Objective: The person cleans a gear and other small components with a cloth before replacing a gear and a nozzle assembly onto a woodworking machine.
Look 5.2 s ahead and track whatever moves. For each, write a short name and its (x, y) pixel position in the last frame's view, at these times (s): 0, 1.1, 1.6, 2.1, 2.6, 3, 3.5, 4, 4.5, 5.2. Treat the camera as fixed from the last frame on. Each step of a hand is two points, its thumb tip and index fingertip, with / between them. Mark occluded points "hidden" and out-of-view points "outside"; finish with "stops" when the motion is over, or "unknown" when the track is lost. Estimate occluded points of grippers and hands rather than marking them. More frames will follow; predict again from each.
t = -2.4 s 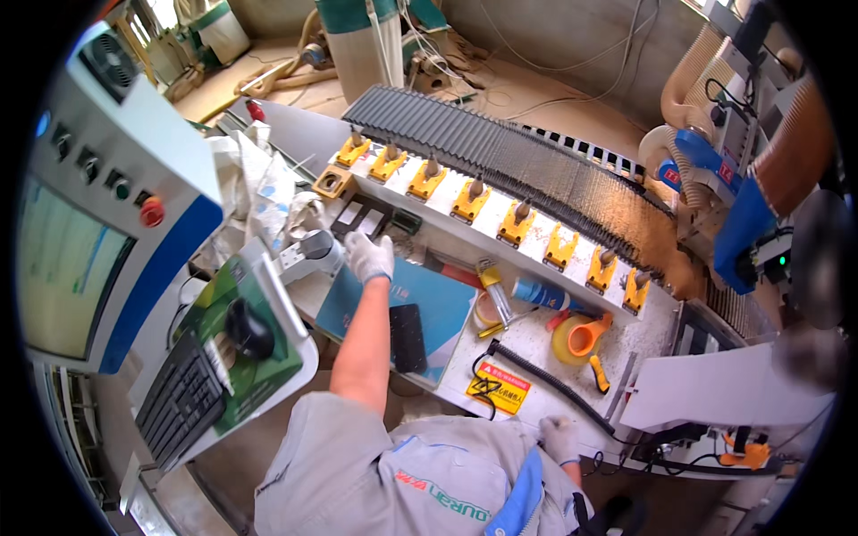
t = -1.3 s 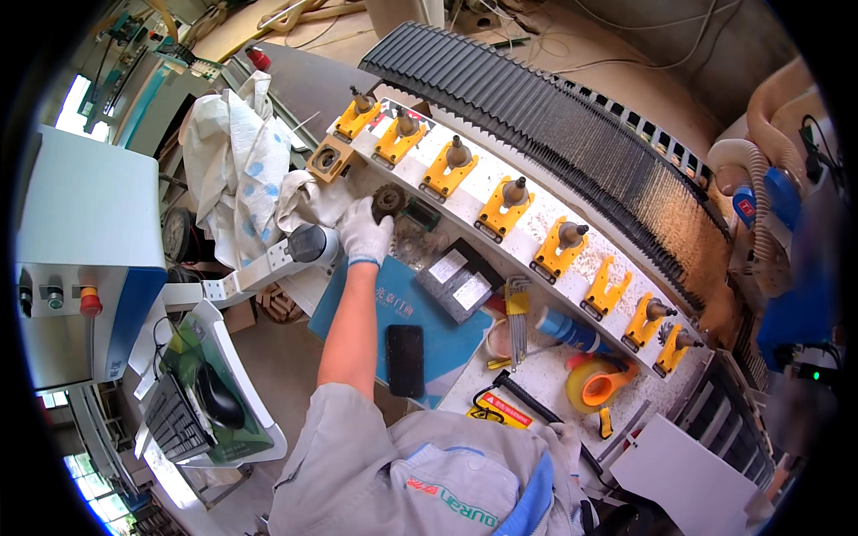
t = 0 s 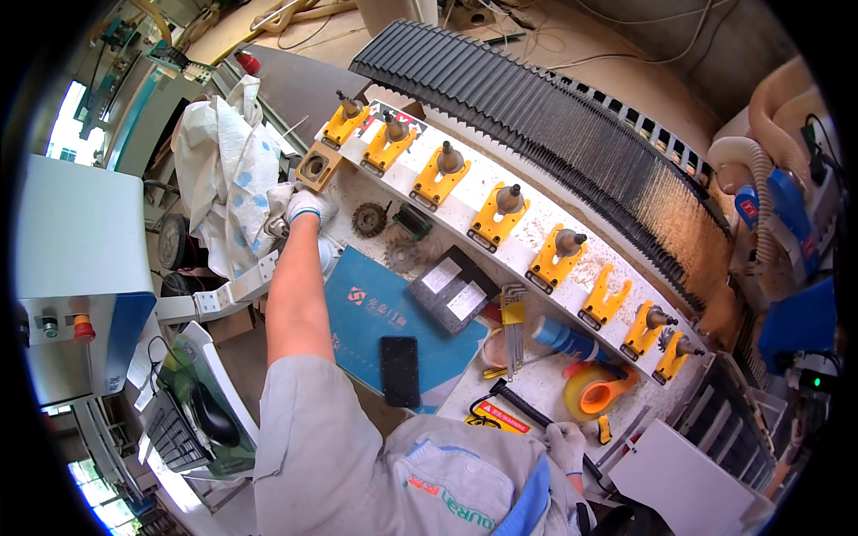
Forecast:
beige cloth rag: (282, 206) (354, 236) stops
white wrapping cloth: hidden (421, 284) (535, 419) (537, 425) (505, 422) (519, 395) (516, 390) (506, 376) (529, 419) (536, 411)
yellow and black utility knife: (603, 429) (603, 429) (603, 429) (603, 429) (600, 411) (579, 426) (550, 439) (559, 455) (620, 438) (620, 438)
left hand: (326, 202)/(313, 196) (391, 276)/(400, 283) (512, 420)/(501, 415) (512, 429)/(512, 388) (493, 441)/(501, 397) (508, 398)/(507, 377) (502, 397)/(505, 375) (496, 387)/(494, 372) (509, 436)/(513, 431) (493, 424)/(506, 422)
right hand: (551, 427)/(550, 431) (538, 421)/(547, 410) (542, 434)/(535, 413) (561, 421)/(530, 419) (592, 407)/(608, 400) (574, 429)/(576, 408) (540, 460)/(551, 442) (549, 469)/(569, 458) (532, 447)/(545, 420) (543, 440)/(552, 427)

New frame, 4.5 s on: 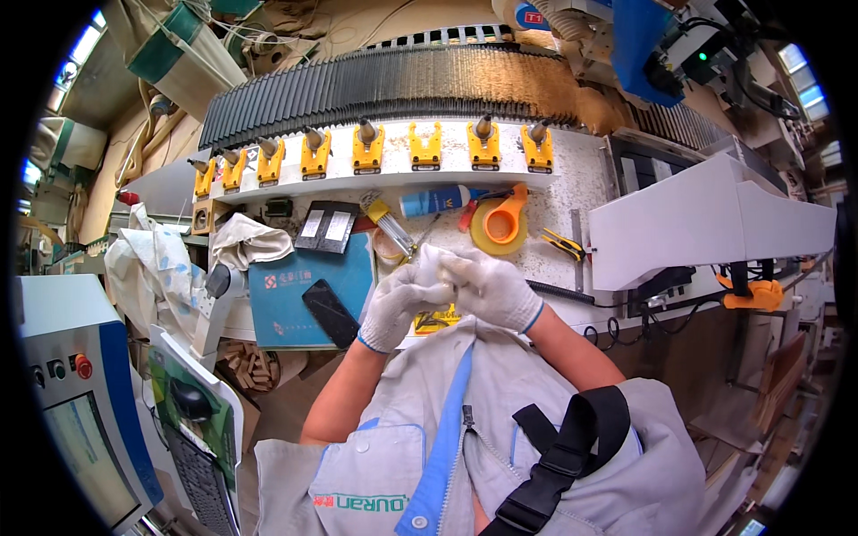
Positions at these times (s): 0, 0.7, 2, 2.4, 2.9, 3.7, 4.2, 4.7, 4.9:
white wrapping cloth: (432, 265) (430, 255) (437, 273) (442, 272) (446, 265) (385, 274) (281, 363) hidden hidden
dark toothed saw blade: hidden hidden hidden hidden (455, 281) (428, 313) (459, 303) (463, 290) (445, 304)
left hand: (428, 292)/(428, 285) (406, 290)/(417, 282) (447, 294)/(423, 274) (440, 290)/(428, 294) (446, 305)/(439, 288) (380, 297)/(381, 289) (301, 375)/(295, 377) (361, 313)/(361, 308) (434, 305)/(437, 300)
right hand: (459, 290)/(445, 257) (458, 274)/(459, 261) (432, 293)/(448, 268) (443, 278)/(452, 260) (455, 266)/(451, 271) (436, 302)/(429, 300) (467, 295)/(462, 303) (475, 291)/(472, 302) (454, 303)/(453, 311)

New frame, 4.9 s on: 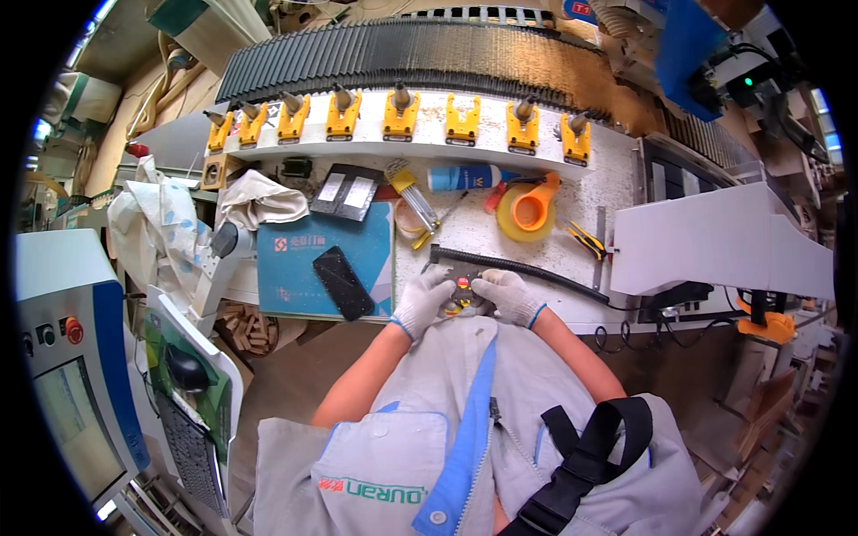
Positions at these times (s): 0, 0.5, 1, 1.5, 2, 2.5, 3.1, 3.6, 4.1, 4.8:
dark toothed saw blade: (464, 284) (422, 272) (433, 273) stops
metal tool holder with toothed cutter: hidden hidden hidden hidden hidden (636, 117) (559, 49) (478, 288) (491, 294) (489, 291)
left hand: (453, 284)/(455, 279) (406, 274)/(396, 260) (522, 162)/(521, 164) (641, 91)/(663, 108) (642, 84)/(665, 97) (634, 128)/(626, 129) (548, 33)/(559, 12) (492, 311)/(455, 248) (504, 332)/(502, 283) (501, 322)/(478, 261)
right hand: (473, 285)/(471, 293) (550, 201)/(546, 200) (712, 93)/(719, 112) (744, 95)/(756, 104) (747, 89)/(757, 92) (740, 94)/(748, 112) (526, 77)/(549, 48) (458, 291)/(466, 253) (425, 312)/(410, 283) (433, 323)/(419, 293)

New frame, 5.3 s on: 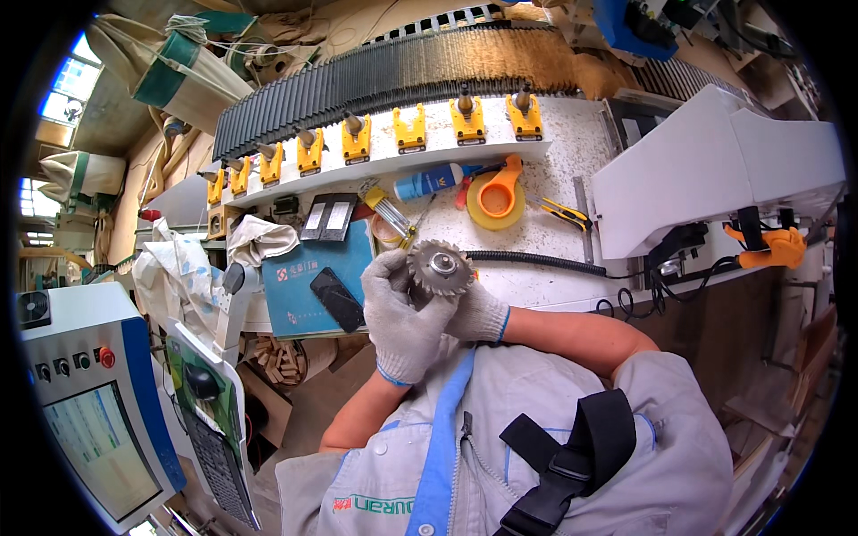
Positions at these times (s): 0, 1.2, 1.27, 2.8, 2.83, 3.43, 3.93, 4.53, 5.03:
metal tool holder with toothed cutter: (440, 271) (416, 266) (417, 265) (189, 245) (191, 242) (206, 227) stops
hex key set in yellow holder: (385, 208) (385, 208) (385, 208) (385, 208) (385, 208) (385, 208) (385, 208) (393, 202) (369, 185)
left hand: (453, 287)/(403, 254) (392, 249)/(397, 232) (393, 248)/(399, 231) (198, 231)/(186, 241) (201, 230)/(188, 240) (211, 234)/(197, 225) (208, 241)/(203, 217) (285, 189)/(275, 189) (366, 190)/(367, 184)
right hand: (415, 319)/(395, 291) (406, 316)/(410, 293) (407, 314)/(412, 293) (457, 230)/(462, 224) (456, 230)/(461, 223) (458, 234)/(463, 228) (436, 214)/(441, 206) (408, 228)/(415, 213) (392, 217)/(397, 178)

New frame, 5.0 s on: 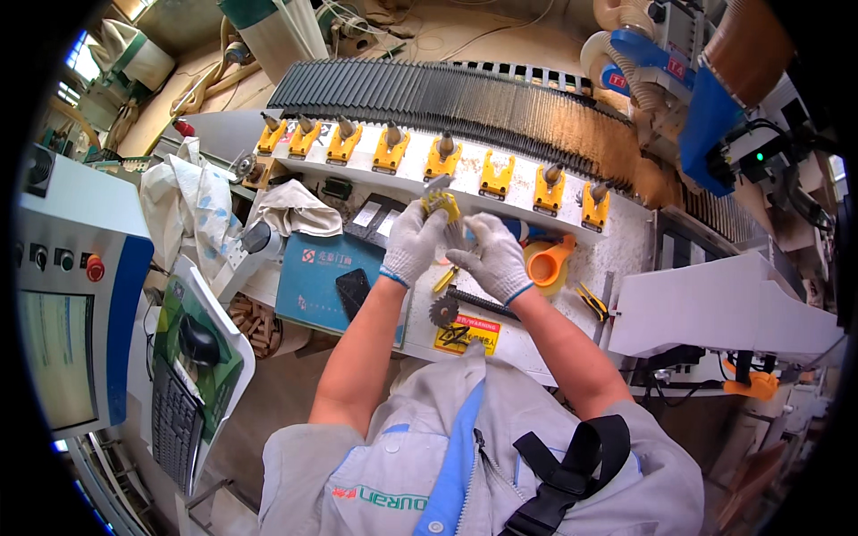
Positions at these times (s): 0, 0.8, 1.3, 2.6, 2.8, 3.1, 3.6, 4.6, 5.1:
hex key set in yellow holder: (442, 212) (452, 274) (459, 295) (446, 272) stops
single metal hex key: hidden hidden hidden hidden (505, 304) (416, 302) (342, 347) (371, 279) (390, 236)
orange air blow gun: (753, 385) (753, 385) (753, 385) (753, 385) (766, 388) (689, 286) (289, 182) (775, 404) (740, 376)
left hand: (442, 217)/(441, 210) (452, 275)/(456, 260) (464, 297)/(456, 279) (551, 342)/(553, 346) (505, 324)/(510, 329) (427, 316)/(437, 318) (356, 346)/(365, 342) (421, 241)/(427, 243) (405, 243)/(418, 238)
right hand: (454, 252)/(472, 217) (470, 266)/(473, 251) (472, 288)/(476, 282) (736, 388)/(754, 395) (761, 376)/(769, 379) (682, 300)/(679, 268) (295, 200)/(314, 184) (769, 379)/(775, 383) (498, 289)/(512, 252)

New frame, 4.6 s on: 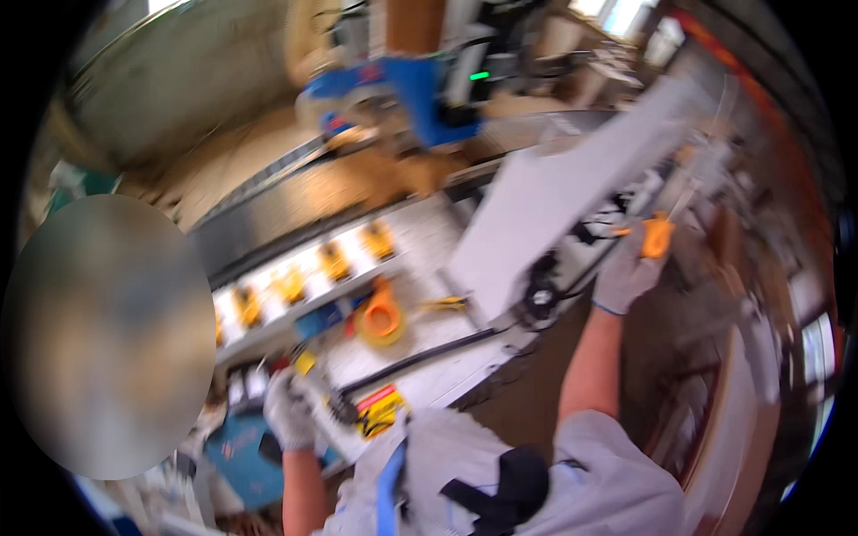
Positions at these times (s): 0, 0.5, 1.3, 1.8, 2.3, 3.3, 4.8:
single metal hex key: (275, 430) (258, 389) (153, 396) (140, 400) (151, 418) (148, 415) hidden
orange air blow gun: (654, 237) (585, 263) hidden hidden hidden hidden hidden
left hand: (283, 376)/(289, 373) (271, 387)/(277, 376) (147, 423)/(145, 430) (145, 415)/(138, 413) (133, 405)/(136, 403) stops
right hand: (632, 226)/(644, 220) (354, 369)/(341, 335) (154, 394)/(163, 399) (149, 399)/(160, 401) (157, 431)/(167, 432) (148, 417)/(162, 426) (202, 344)/(210, 356)

